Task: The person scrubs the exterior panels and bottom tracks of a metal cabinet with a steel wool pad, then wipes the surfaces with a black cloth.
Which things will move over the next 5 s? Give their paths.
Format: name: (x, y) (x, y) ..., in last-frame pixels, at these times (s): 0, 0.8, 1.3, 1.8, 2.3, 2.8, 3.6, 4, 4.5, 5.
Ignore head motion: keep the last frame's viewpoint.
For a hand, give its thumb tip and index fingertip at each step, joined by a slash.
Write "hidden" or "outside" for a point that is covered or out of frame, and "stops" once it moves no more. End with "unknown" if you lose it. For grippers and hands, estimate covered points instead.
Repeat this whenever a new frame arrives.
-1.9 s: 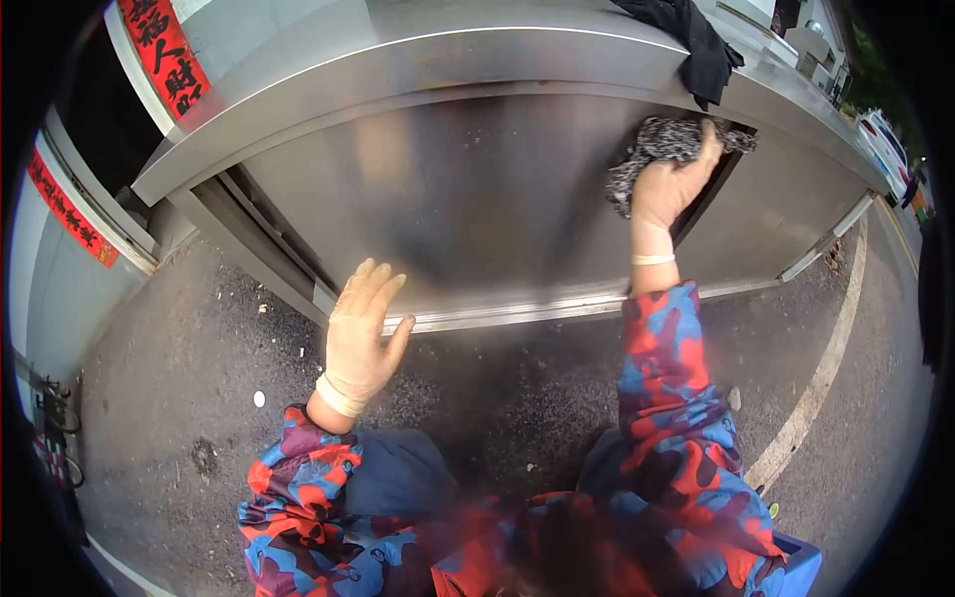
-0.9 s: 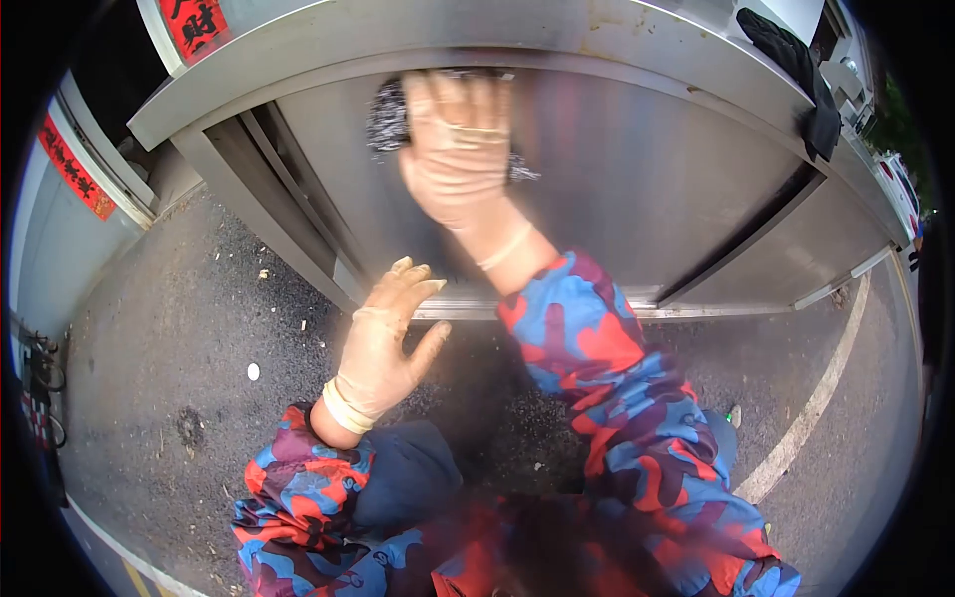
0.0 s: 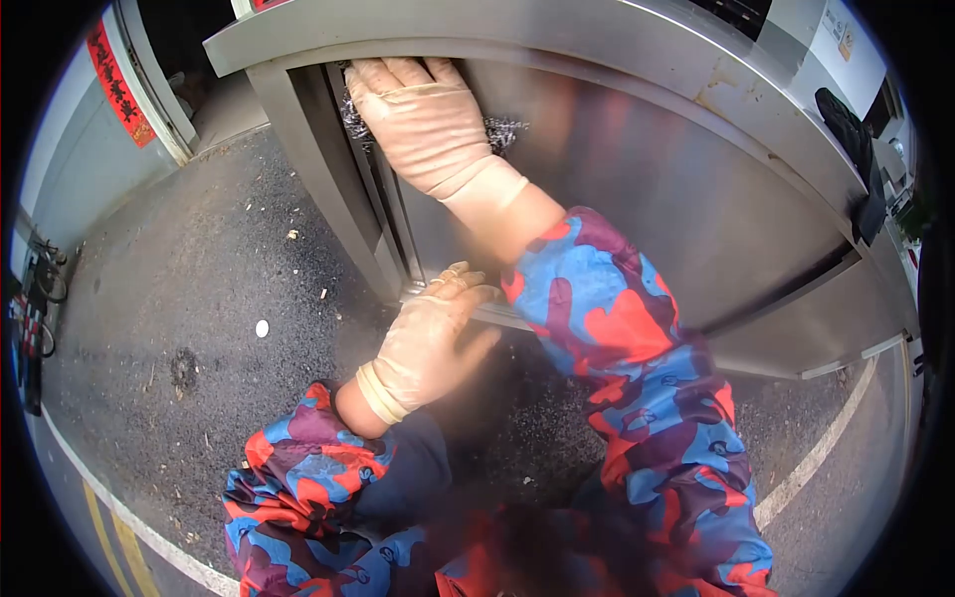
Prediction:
steel wool pad: (395, 122) (426, 148) (401, 135) (382, 148) (439, 211) (492, 304) (393, 97) (392, 90) (440, 114) (445, 121)
left hand: (491, 336)/(490, 292) (477, 354)/(474, 310) (478, 359)/(473, 319) (486, 354)/(481, 311) (406, 248)/(449, 243) (463, 290)/(467, 254) (408, 76)/(355, 45) (413, 77)/(381, 34) (461, 132)/(436, 77) (470, 143)/(433, 93)
right hand: (383, 102)/(372, 73) (448, 186)/(437, 164) (427, 182)/(415, 157) (384, 107)/(378, 75) (456, 250)/(442, 218) (480, 316)/(489, 268) (598, 406)/(595, 374) (614, 417)/(609, 389) (611, 418)/(608, 389) (601, 424)/(598, 394)

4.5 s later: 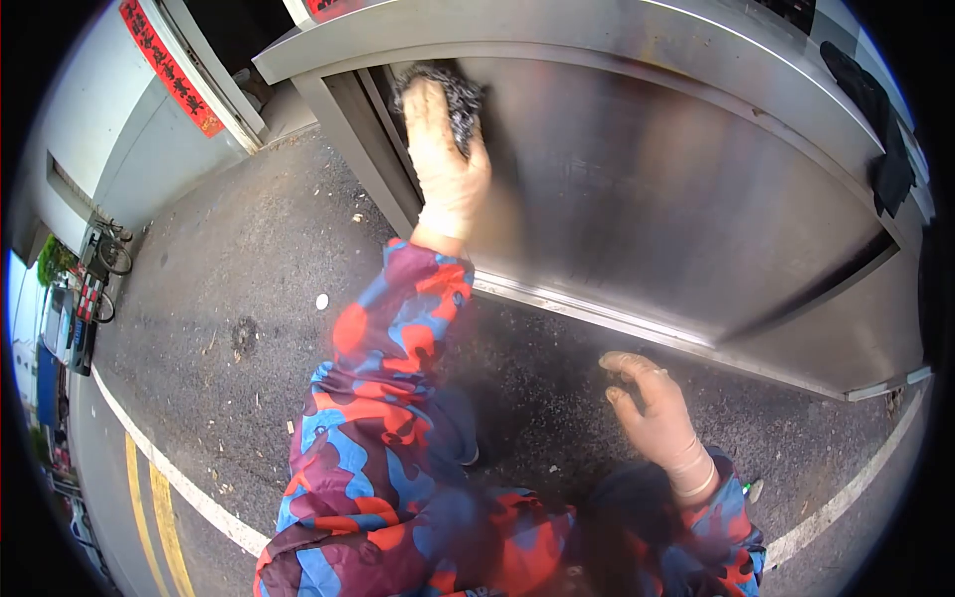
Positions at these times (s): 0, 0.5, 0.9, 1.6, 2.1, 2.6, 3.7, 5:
steel wool pad: (448, 104) (455, 110) (715, 168) (773, 269) (853, 242) (820, 269) (723, 322) (706, 333)
left hand: (471, 118)/(436, 75) (481, 128)/(439, 87) (699, 222)/(733, 187) (759, 302)/(782, 288) (843, 273)/(865, 256) (801, 297)/(825, 283) (711, 343)/(726, 331) (698, 348)/(712, 342)
right hand: (611, 396)/(610, 364) (599, 399)/(599, 368) (608, 412)/(610, 381) (697, 451)/(709, 418) (718, 469)/(727, 437) (719, 463)/(729, 435) (709, 463)/(714, 449) (697, 472)/(709, 451)

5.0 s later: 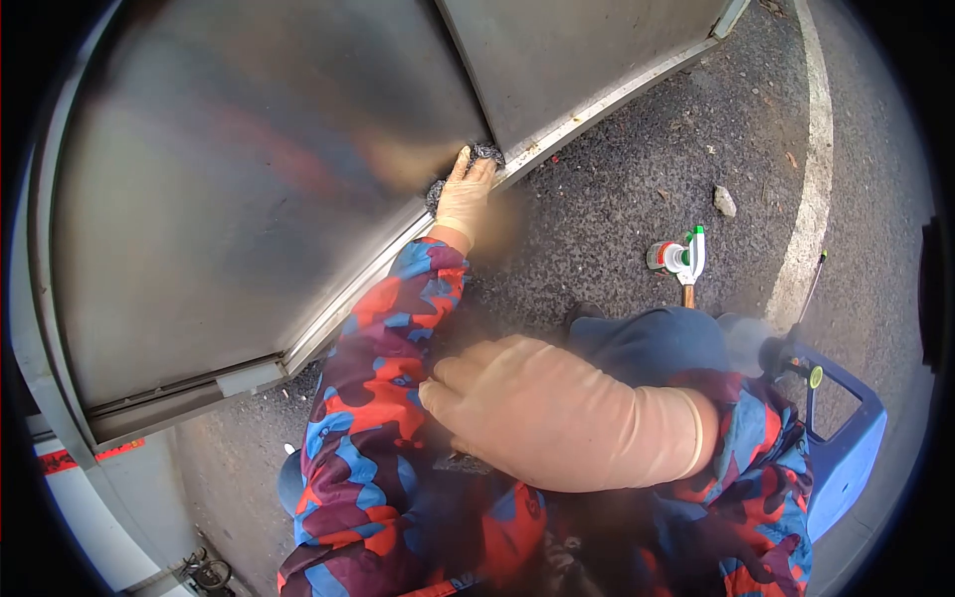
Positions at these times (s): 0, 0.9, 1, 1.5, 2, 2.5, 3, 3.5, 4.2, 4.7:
steel wool pad: (472, 167) (428, 97) (427, 83) (438, 117) (447, 152) (435, 129) (430, 107) (447, 94) (469, 164) outside
left hand: (480, 188)/(490, 164) (445, 147)/(445, 100) (442, 135)/(441, 86) (448, 161)/(454, 126) (452, 189)/(457, 161) (446, 165)/(448, 130) (445, 150)/(450, 109) (456, 139)/(465, 108) (478, 184)/(486, 164) (370, 38)/outside
right hand: (474, 433)/(461, 400) (477, 442)/(453, 414) (474, 433)/(455, 410) (480, 433)/(477, 409) (479, 438)/(473, 410) (481, 438)/(472, 410) (484, 438)/(471, 405) (483, 440)/(473, 414) (457, 426)/(436, 377) (466, 445)/(449, 400)

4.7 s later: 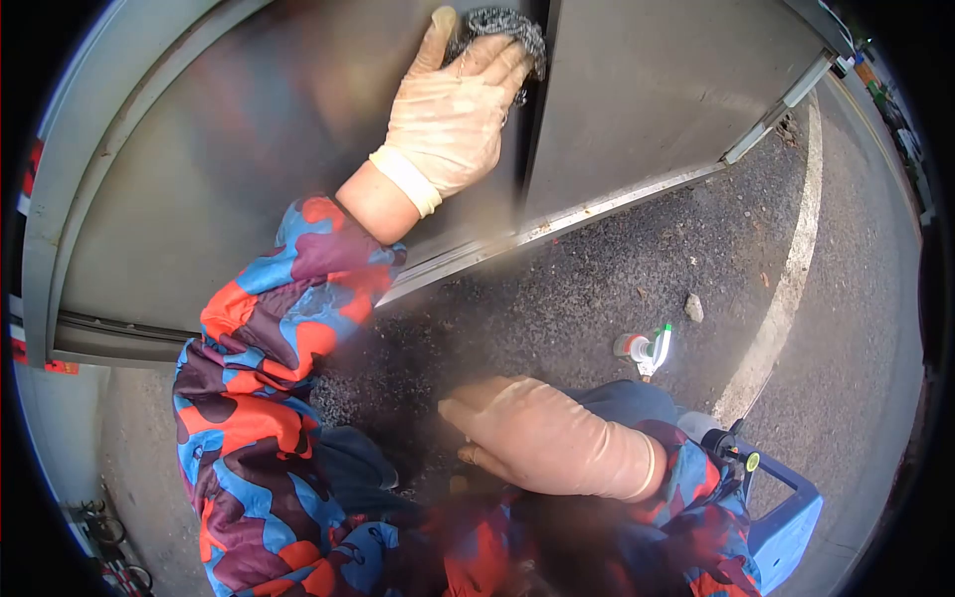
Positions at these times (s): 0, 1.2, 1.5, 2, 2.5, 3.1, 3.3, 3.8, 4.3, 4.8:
steel wool pad: (498, 39) outside (447, 209) (322, 176) (409, 244) (412, 252) (369, 276) (468, 245) (427, 265) (326, 312)
left hand: (488, 103)/(523, 59) (507, 29)/outside (447, 243)/(461, 221) (320, 181)/(319, 143) (406, 270)/(419, 245) (405, 276)/(418, 259) (361, 303)/(374, 284) (467, 270)/(480, 251) (434, 286)/(444, 268) (345, 318)/(335, 305)
right hand: (467, 451)/(460, 411) (475, 459)/(473, 427) (480, 457)/(470, 421) (460, 448)/(450, 410) (468, 432)/(464, 399) (473, 428)/(470, 399) (485, 441)/(475, 402) (490, 448)/(476, 409) (487, 445)/(478, 413) (492, 453)/(477, 408)

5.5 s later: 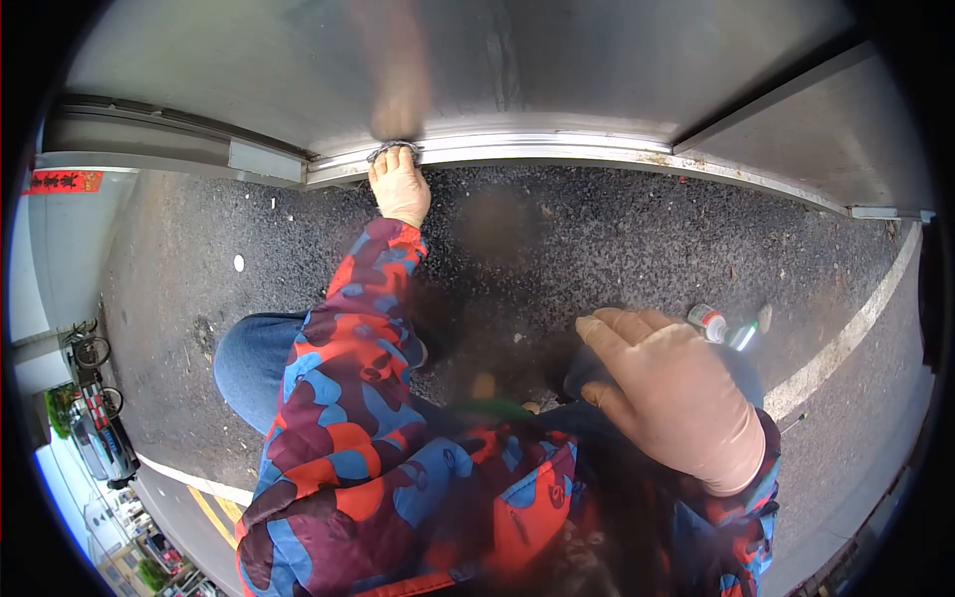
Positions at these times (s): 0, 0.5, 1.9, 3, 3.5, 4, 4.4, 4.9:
steel wool pad: (394, 152) (443, 139) (513, 123) outside (316, 39) (421, 124) (237, 60) (138, 82)
left hand: (415, 168)/(408, 146) (462, 143)/(450, 133) (203, 186)/(234, 168) (188, 203)/(220, 178) (184, 212)/(212, 188) (186, 219)/(216, 195) unknown
right hand: (604, 389)/(598, 328) (576, 364)/(572, 306) (491, 148)/(472, 133) outside (318, 63)/(289, 60) (418, 156)/(390, 145) (241, 91)/(218, 87) (130, 73)/(109, 72)

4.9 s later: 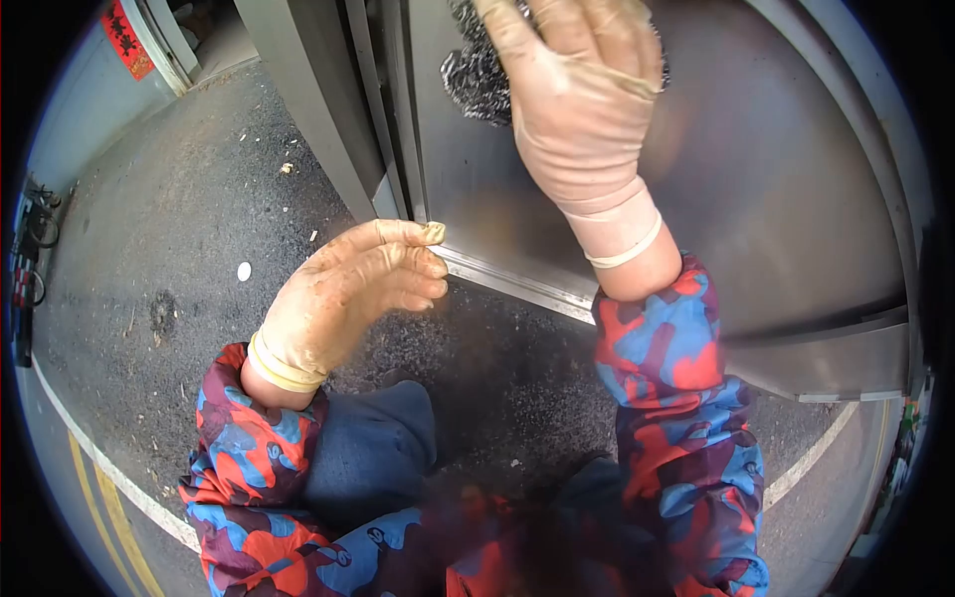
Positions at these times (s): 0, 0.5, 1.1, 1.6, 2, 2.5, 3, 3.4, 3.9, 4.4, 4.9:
steel wool pad: (507, 67) (489, 125) (478, 137) (451, 159) (423, 123) (419, 129) (453, 235) (554, 282) (435, 254) (435, 255) (452, 262)
left hand: (391, 243)/(428, 236) (373, 238)/(412, 229) (350, 233)/(391, 221) unknown
right hand: (509, 42)/(487, 0) (475, 145)/(451, 111) (450, 174)/(428, 141) (436, 179)/(414, 151) (395, 129)/(377, 101) (391, 138)/(388, 117) (425, 254)/(422, 239) (524, 300)/(518, 284) (412, 263)/(409, 251) (399, 257)/(401, 250) (419, 262)/(422, 259)

